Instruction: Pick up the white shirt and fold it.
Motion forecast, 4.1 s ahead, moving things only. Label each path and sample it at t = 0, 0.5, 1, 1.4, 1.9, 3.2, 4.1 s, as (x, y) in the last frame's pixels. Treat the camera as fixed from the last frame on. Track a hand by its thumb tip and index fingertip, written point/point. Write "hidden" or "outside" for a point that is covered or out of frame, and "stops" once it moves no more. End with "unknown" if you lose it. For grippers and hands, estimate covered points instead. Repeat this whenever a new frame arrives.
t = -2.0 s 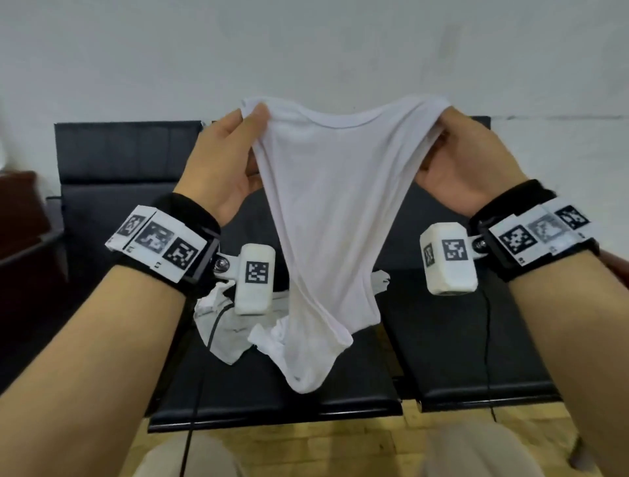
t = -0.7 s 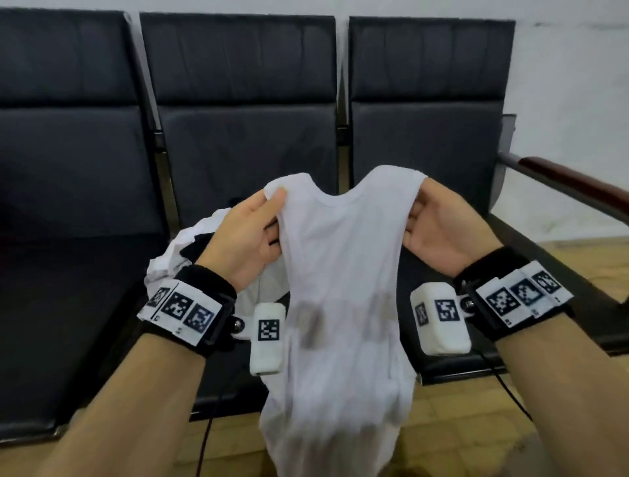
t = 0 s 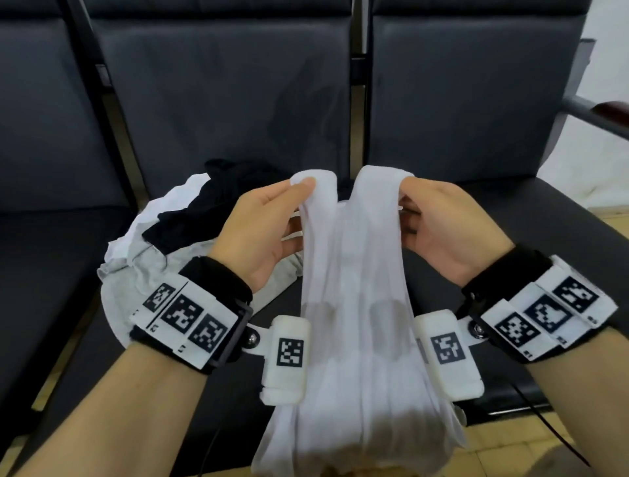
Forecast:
white sleeveless shirt: (354, 320) (357, 326) (365, 345) (379, 348) (423, 350) (468, 358) (345, 392)
left hand: (310, 186)/(326, 194) (339, 190)/(349, 209) (333, 165)/(381, 195) (360, 200)/(340, 186) (422, 325)/(401, 330) (476, 449)/(469, 394) (310, 267)/(357, 258)
right hand: (394, 193)/(373, 197) (379, 189)/(372, 222) (366, 188)/(348, 202) (413, 173)/(383, 196) (529, 163)/(460, 167) outside/(558, 162) (385, 356)/(366, 327)

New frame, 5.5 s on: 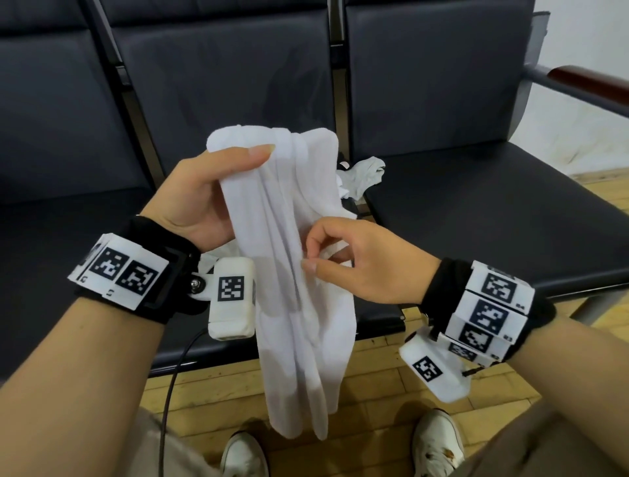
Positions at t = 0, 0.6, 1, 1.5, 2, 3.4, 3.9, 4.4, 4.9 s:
white sleeveless shirt: (293, 266) (284, 262) (287, 257) (290, 269) (318, 247) (386, 245) (369, 239) (337, 249) (326, 259)
left hand: (264, 154)/(295, 151) (242, 145)/(276, 140) (242, 149)/(270, 140) (242, 147)/(249, 147) (230, 126)/(239, 137) (342, 202)/(372, 228) (299, 161)/(273, 168) (237, 125)/(263, 116) (301, 172)/(305, 143)
right hand: (306, 262)/(310, 258) (305, 250)/(316, 261) (338, 250)/(344, 253) (347, 228)/(363, 248) (389, 190)/(415, 209) (431, 91)/(436, 136) (448, 99)/(432, 115) (437, 126)/(432, 113) (406, 169)/(376, 160)

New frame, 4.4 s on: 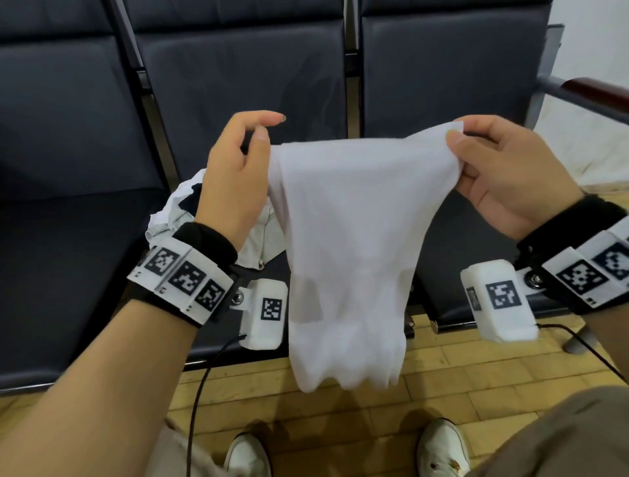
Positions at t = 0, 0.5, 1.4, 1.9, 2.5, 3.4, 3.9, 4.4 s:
white sleeveless shirt: (352, 254) (340, 263) (347, 283) (323, 278) (315, 79) (345, 312) (340, 310) (340, 317)
left hand: (259, 131)/(284, 122) (320, 177)/(325, 150) (300, 200)/(311, 201) (266, 176)/(265, 198) outside (295, 277)/(287, 290) (299, 259)/(291, 266) (321, 286)/(308, 275)
right hand: (453, 135)/(449, 123) (422, 176)/(393, 168) (415, 172)/(384, 154) (366, 214)/(369, 214) outside (382, 272)/(401, 282) (364, 255)/(374, 263) (350, 272)/(362, 269)

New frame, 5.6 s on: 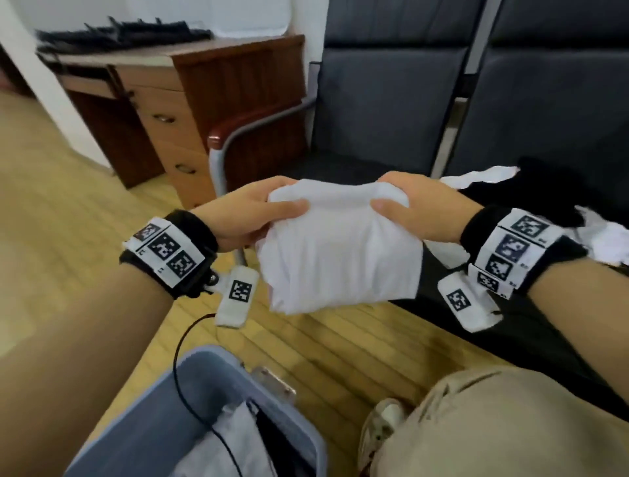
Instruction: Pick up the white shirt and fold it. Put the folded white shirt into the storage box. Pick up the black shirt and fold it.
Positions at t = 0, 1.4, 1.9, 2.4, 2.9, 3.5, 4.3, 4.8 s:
white sleeveless shirt: (341, 248) (237, 471) (237, 471) (237, 471) hidden hidden hidden hidden
black sleeveless shirt: (536, 192) (536, 192) (536, 192) (536, 192) (536, 192) (536, 192) (561, 188) (576, 205)
left hand: (304, 205)/(309, 194) (166, 423)/(151, 400) (208, 380)/(213, 375) (330, 268)/(333, 265) (510, 215)/(507, 218) (536, 206)/(537, 203) (547, 214)/(536, 214) (591, 190)/(581, 206)
right hand: (373, 200)/(371, 192) (264, 378)/(243, 359) (272, 359)/(271, 362) (411, 217)/(403, 224) (585, 235)/(572, 239) outside outside/(621, 263) outside/(625, 254)

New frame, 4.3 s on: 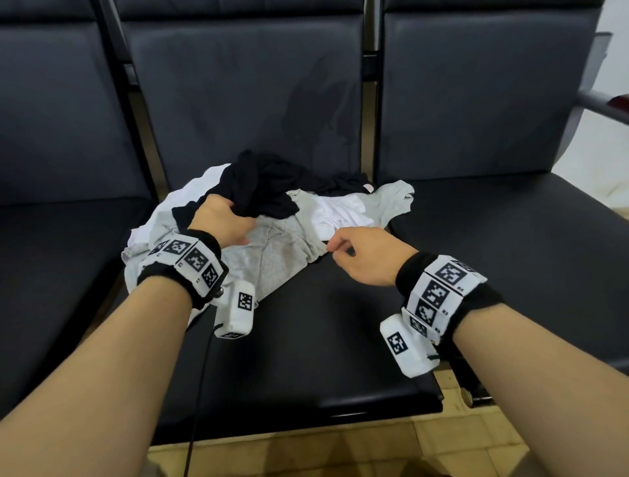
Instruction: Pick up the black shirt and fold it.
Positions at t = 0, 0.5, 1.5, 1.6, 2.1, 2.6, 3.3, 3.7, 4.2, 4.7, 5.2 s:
black sleeveless shirt: (258, 185) (269, 203) (319, 211) (319, 212) (349, 195) (376, 248) (339, 232) (371, 267) (381, 230) (321, 228) (308, 194)
left hand: (257, 218)/(248, 221) (269, 186)/(272, 205) (279, 170)/(292, 136) (273, 165)/(286, 132) (236, 157)/(245, 133) (345, 231)/(326, 234) (284, 161)/(303, 176) (336, 270)/(327, 267) (349, 240)/(357, 235) (297, 132)/(323, 141) (259, 121)/(296, 110)
right hand: (335, 252)/(327, 248) (332, 253)/(326, 238) (336, 202)/(338, 210) (328, 241)/(334, 226) (408, 188)/(391, 191) (375, 174)/(371, 207) (370, 230)/(359, 236) (381, 188)/(369, 207) (412, 173)/(402, 171) (366, 211)/(372, 177) (329, 228)/(336, 213)

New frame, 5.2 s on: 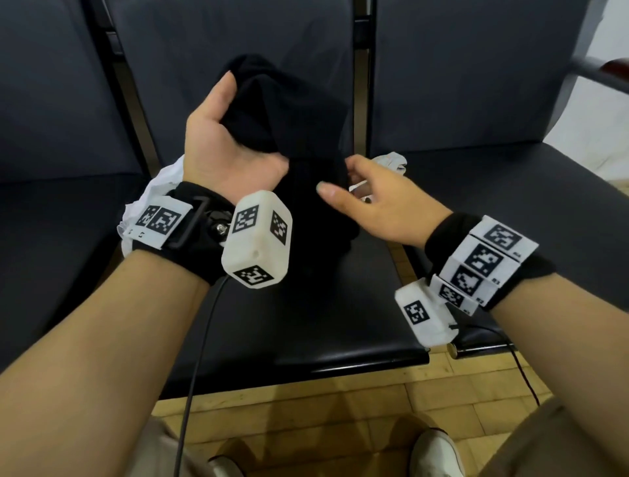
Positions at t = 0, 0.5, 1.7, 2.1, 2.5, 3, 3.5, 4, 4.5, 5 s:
black sleeveless shirt: (300, 162) (319, 174) (348, 216) (347, 216) (337, 205) (308, 179) (322, 10) hidden hidden (356, 330)
left hand: (247, 79)/(284, 69) (267, 80)/(315, 92) (288, 166)/(289, 154) (345, 214)/(337, 211) (357, 276)/(358, 270) (268, 181)/(277, 149) outside unknown
right hand: (320, 189)/(327, 176) (309, 199)/(331, 142) (367, 160)/(356, 171) (393, 134)/(390, 114) (403, 128)/(396, 113) (439, 97)/(428, 99) outside unknown

